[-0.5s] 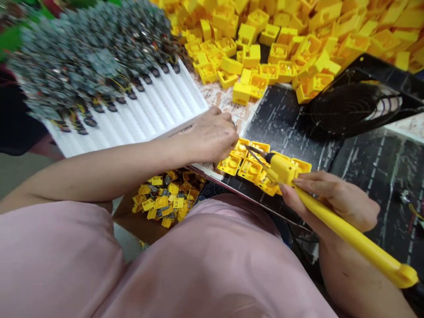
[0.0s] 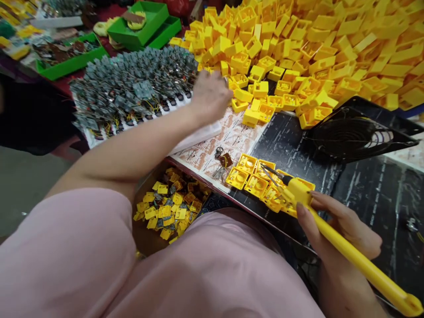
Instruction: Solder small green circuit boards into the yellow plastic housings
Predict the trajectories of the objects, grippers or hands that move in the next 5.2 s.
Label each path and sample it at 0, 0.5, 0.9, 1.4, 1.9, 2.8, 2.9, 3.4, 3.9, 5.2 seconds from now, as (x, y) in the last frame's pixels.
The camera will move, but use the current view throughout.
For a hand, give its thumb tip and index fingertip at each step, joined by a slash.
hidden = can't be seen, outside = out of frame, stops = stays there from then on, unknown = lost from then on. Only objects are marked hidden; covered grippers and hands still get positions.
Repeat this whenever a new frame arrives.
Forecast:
yellow soldering iron: (329, 231) (358, 239) (316, 214) (320, 227) (317, 236) (313, 251) (318, 256) (329, 260) (333, 263) (354, 261)
right hand: (294, 198)/(307, 189) (321, 221)/(354, 198) (278, 212)/(288, 210) (283, 206)/(292, 211) unknown

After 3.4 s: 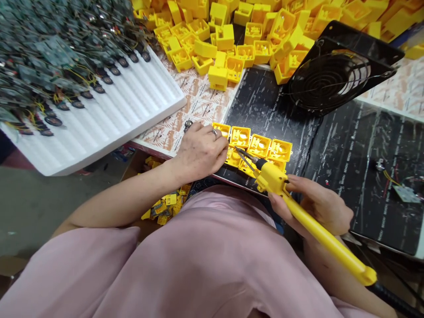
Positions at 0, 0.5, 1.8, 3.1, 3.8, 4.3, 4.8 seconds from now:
yellow soldering iron: (299, 214) (303, 215) (324, 209) (298, 193) (284, 190) (290, 174) (298, 173)
left hand: (224, 144)/(220, 149) (224, 149)/(219, 157) (224, 142)/(220, 139) (207, 160)/(201, 158) (199, 148)/(195, 147) (200, 152)/(195, 147) (203, 132)/(201, 134)
right hand: (266, 192)/(280, 179) (272, 197)/(281, 188) (287, 187)/(323, 169) (269, 178)/(289, 156) (257, 182)/(278, 157) (262, 168)/(286, 136) unknown

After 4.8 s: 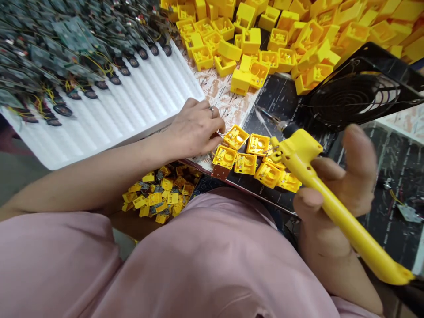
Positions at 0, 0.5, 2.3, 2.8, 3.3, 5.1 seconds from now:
yellow soldering iron: (333, 193) (340, 192) hidden (340, 206) (307, 193) hidden
left hand: (221, 136)/(217, 136) (224, 133)/(223, 136) (228, 134)/(228, 133) (213, 151)/(208, 155) (220, 154)/(210, 156) outside

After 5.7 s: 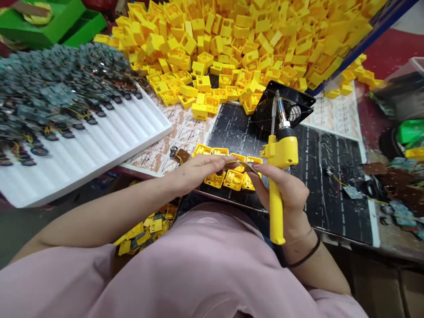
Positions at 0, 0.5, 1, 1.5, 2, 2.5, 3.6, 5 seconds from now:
yellow soldering iron: (277, 175) (268, 185) (276, 187) (267, 173) (256, 156) (290, 206) (288, 205) (261, 197)
green and brown circuit board with wires: (244, 165) (237, 172) (239, 186) hidden hidden hidden hidden hidden
left hand: (239, 162)/(240, 168) (256, 161)/(250, 164) (241, 194)/(238, 200) (212, 163)/(211, 168) (207, 157)/(207, 159) (209, 161)/(207, 164) (210, 160)/(204, 163) (212, 153)/(208, 157)
right hand: (250, 173)/(248, 167) (236, 187)/(247, 174) (240, 189)/(252, 172) (238, 175)/(242, 163) (235, 159)/(234, 150) (270, 189)/(275, 174) (254, 187)/(261, 191) (237, 184)/(250, 189)

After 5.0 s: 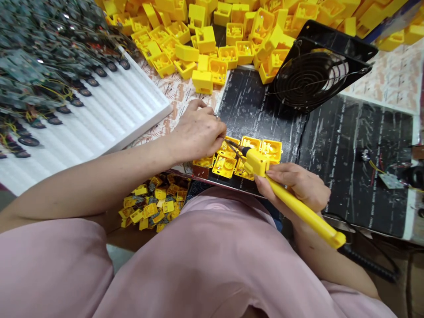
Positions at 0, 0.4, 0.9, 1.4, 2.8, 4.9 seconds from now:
yellow soldering iron: (282, 193) (299, 196) (321, 184) (314, 188) (376, 159) (408, 204)
brown circuit board with round black speaker: hidden hidden hidden hidden (114, 119) (126, 93)
left hand: (219, 136)/(214, 141) (221, 133)/(216, 140) (192, 92)/(194, 105) (160, 40)/(148, 39) (158, 94)/(153, 75) (233, 138)/(233, 140)
right hand: (252, 175)/(267, 183) (268, 174)/(279, 180) (294, 168)/(314, 156) (282, 165)/(300, 152) (296, 145)/(347, 131) outside

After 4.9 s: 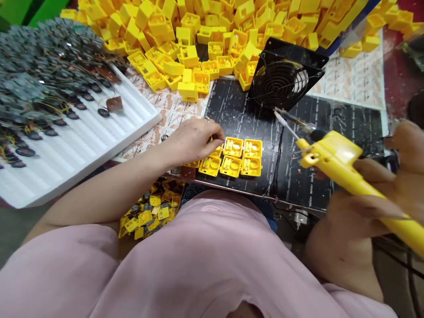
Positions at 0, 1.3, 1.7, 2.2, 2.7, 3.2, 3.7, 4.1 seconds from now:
yellow soldering iron: (354, 181) (312, 187) (306, 186) (311, 186) (304, 189) (301, 183) (309, 184) (317, 178)
left hand: (217, 140)/(218, 142) (222, 138)/(218, 140) (225, 138)/(224, 141) (221, 138)/(222, 141) (220, 147)/(217, 151) stops
right hand: (362, 192)/(376, 130) (277, 166)/(287, 176) (278, 171)/(288, 166) (281, 172)/(294, 156) (268, 178)/(280, 180) (265, 176)/(275, 180) (269, 172)/(279, 175) (281, 169)/(285, 173)

